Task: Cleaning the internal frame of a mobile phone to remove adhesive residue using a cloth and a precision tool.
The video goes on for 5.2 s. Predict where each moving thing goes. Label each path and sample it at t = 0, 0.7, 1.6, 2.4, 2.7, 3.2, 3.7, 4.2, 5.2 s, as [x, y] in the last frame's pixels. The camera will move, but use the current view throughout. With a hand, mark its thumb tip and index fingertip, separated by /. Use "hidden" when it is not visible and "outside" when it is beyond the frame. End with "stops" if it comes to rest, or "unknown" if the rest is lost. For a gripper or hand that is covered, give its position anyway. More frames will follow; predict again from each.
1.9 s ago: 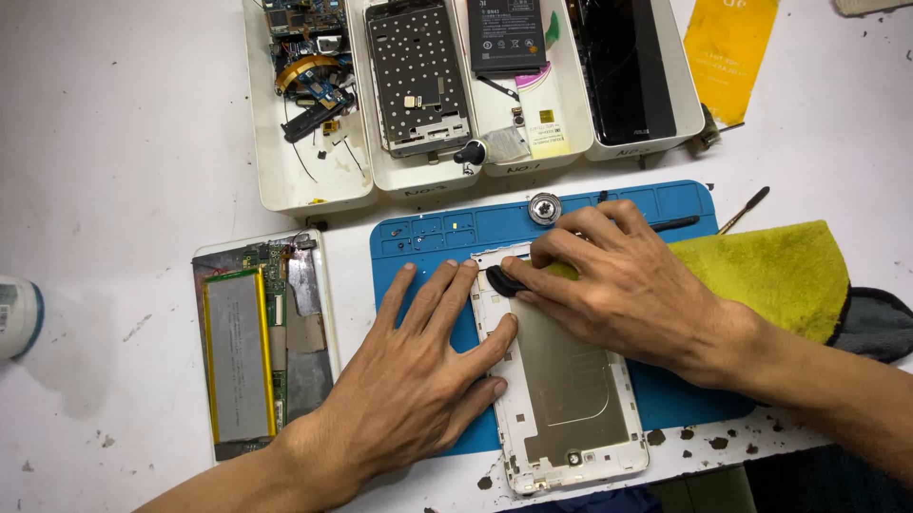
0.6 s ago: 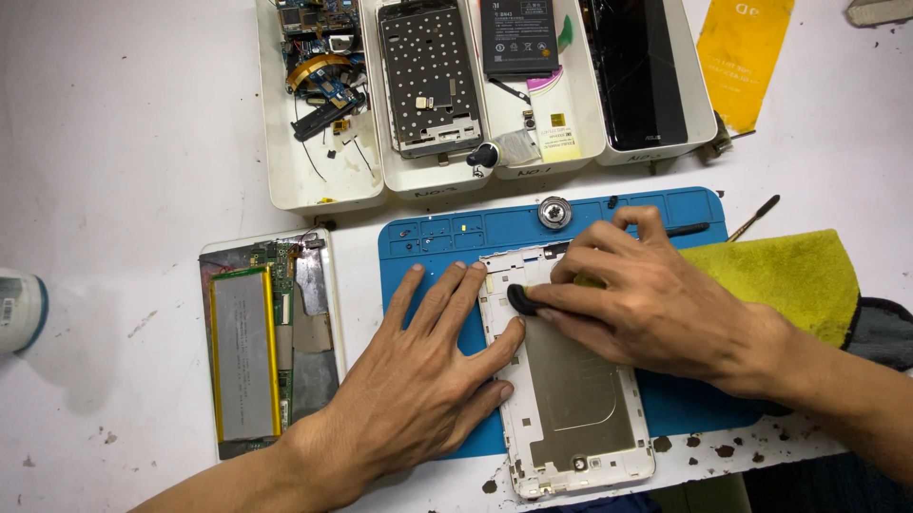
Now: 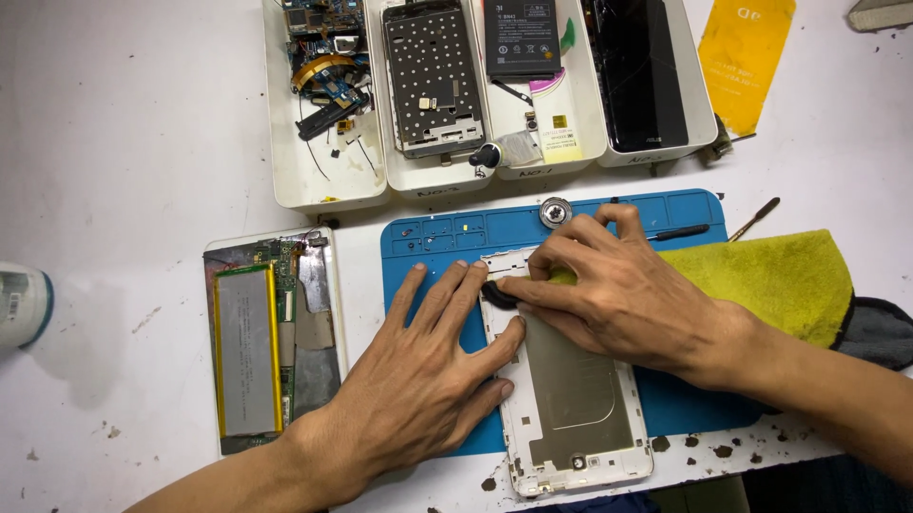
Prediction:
right hand: [527, 299]/[500, 284] [527, 291]/[498, 278] [529, 290]/[509, 272] [542, 287]/[518, 269] [536, 289]/[519, 272] [534, 287]/[519, 273] [525, 291]/[499, 277] [529, 305]/[500, 293] [551, 294]/[531, 263]

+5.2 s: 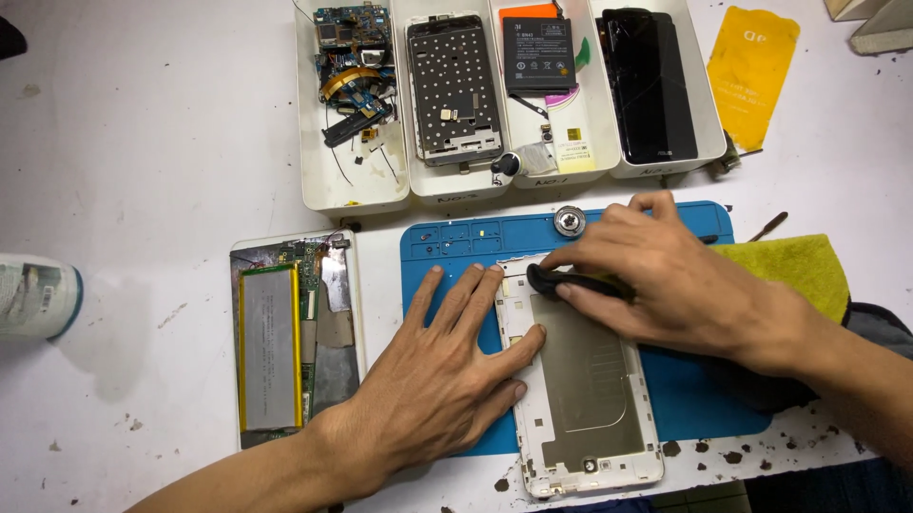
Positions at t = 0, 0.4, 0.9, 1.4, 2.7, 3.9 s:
right hand: [564, 297]/[546, 268] [550, 292]/[536, 276] [545, 285]/[521, 266] [565, 285]/[533, 263] [532, 280]/[502, 265] [533, 279]/[496, 265]

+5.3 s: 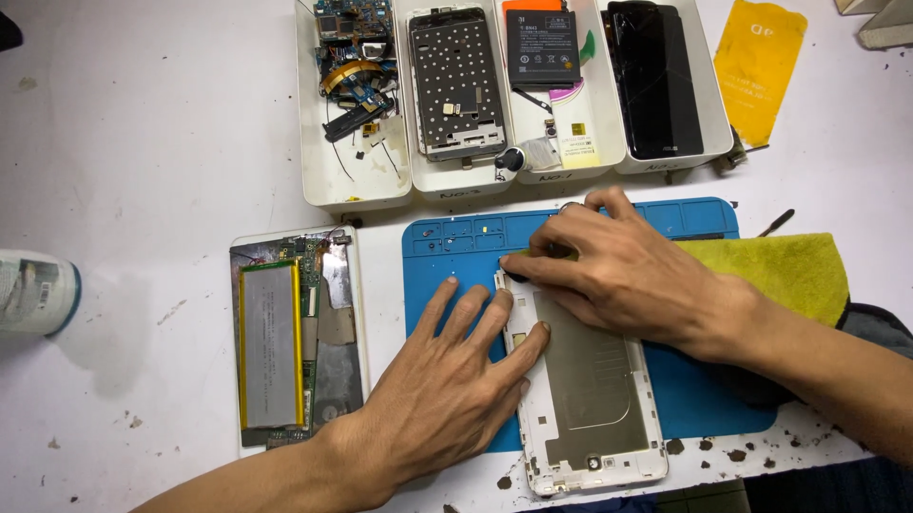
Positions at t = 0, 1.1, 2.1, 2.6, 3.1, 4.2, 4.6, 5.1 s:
right hand: [542, 276]/[502, 260] [527, 278]/[507, 252] [543, 265]/[522, 248] [529, 272]/[506, 252] [526, 279]/[489, 262] [521, 276]/[497, 268] [536, 279]/[498, 258] [543, 278]/[502, 261]

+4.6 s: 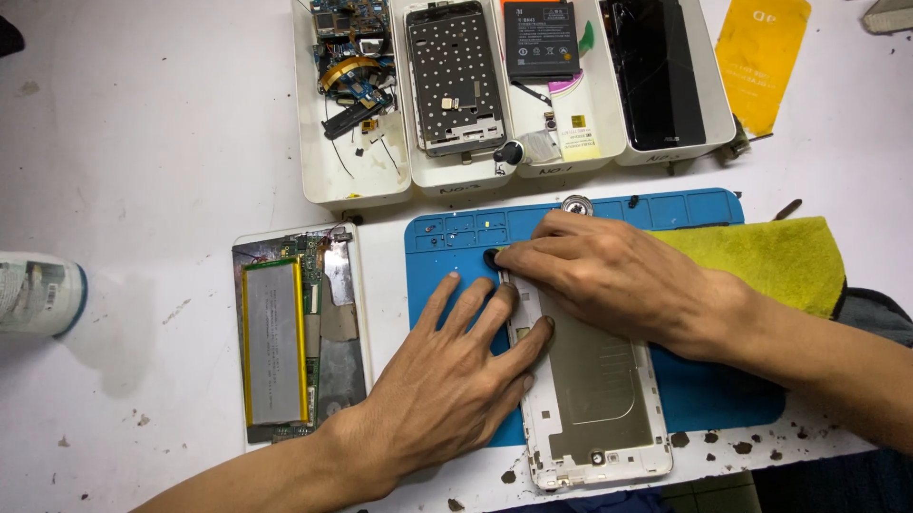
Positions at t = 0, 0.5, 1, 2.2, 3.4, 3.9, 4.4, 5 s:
yellow and gray microfiber cloth: [750, 262] [756, 262] [764, 260] [764, 261] [785, 255] [786, 252] [768, 263] [775, 260]
right hand: [537, 273]/[499, 253] [543, 272]/[502, 255] [549, 278]/[506, 257] [545, 273]/[501, 260] [541, 269]/[504, 246] [555, 273]/[517, 255] [544, 275]/[519, 273] [556, 278]/[517, 263]

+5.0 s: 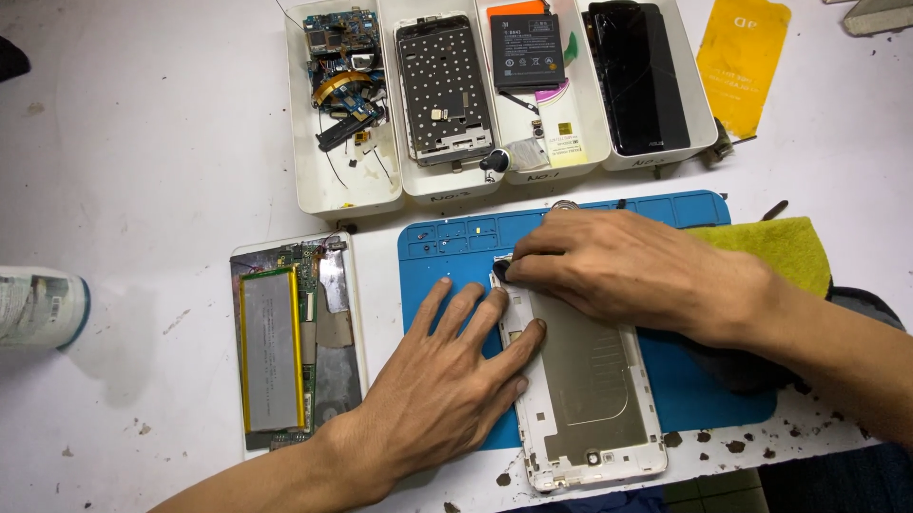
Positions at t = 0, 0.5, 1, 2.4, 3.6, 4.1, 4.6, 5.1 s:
right hand: [544, 281]/[507, 266] [554, 274]/[523, 267] [532, 278]/[496, 266] [522, 270]/[489, 256] [531, 269]/[494, 262] [522, 280]/[484, 265] [526, 274]/[484, 263] [554, 288]/[513, 270]

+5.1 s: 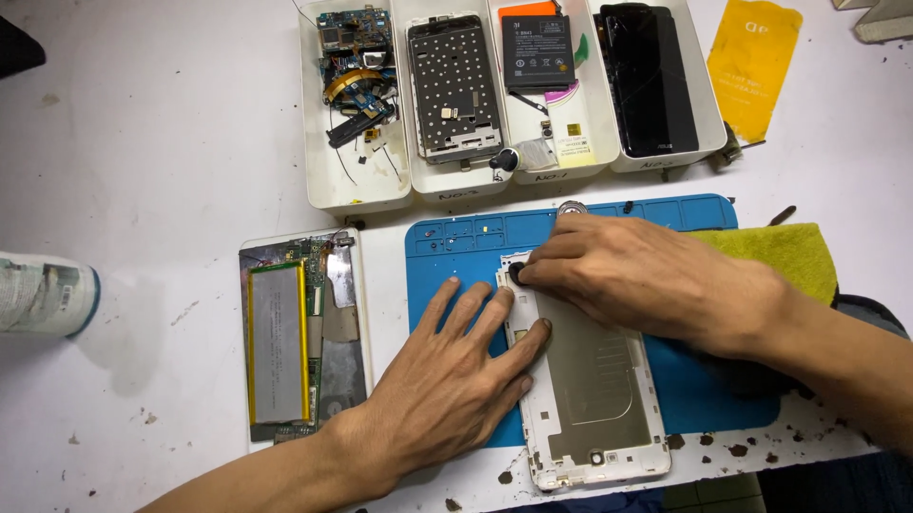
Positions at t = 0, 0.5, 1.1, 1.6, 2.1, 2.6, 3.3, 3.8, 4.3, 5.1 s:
yellow and gray microfiber cloth: [759, 259] [754, 264] [773, 253] [776, 251] [787, 249] [768, 307] [891, 300] [805, 265] [766, 255] [760, 248]
left hand: [528, 377]/[543, 324] [530, 376]/[543, 321] [528, 379]/[543, 324] [528, 378]/[545, 324] [529, 379]/[544, 324] [533, 380]/[535, 326] [415, 345]/[420, 307] [536, 396]/[533, 335] stops
right hand: [561, 289]/[520, 270] [535, 285]/[499, 268] [555, 276]/[529, 268] [564, 274]/[559, 275] [557, 272]/[525, 256] [707, 201]/[654, 171] [829, 203]/[835, 167] [550, 287]/[535, 270] [559, 280]/[528, 269] [558, 278]/[523, 273]

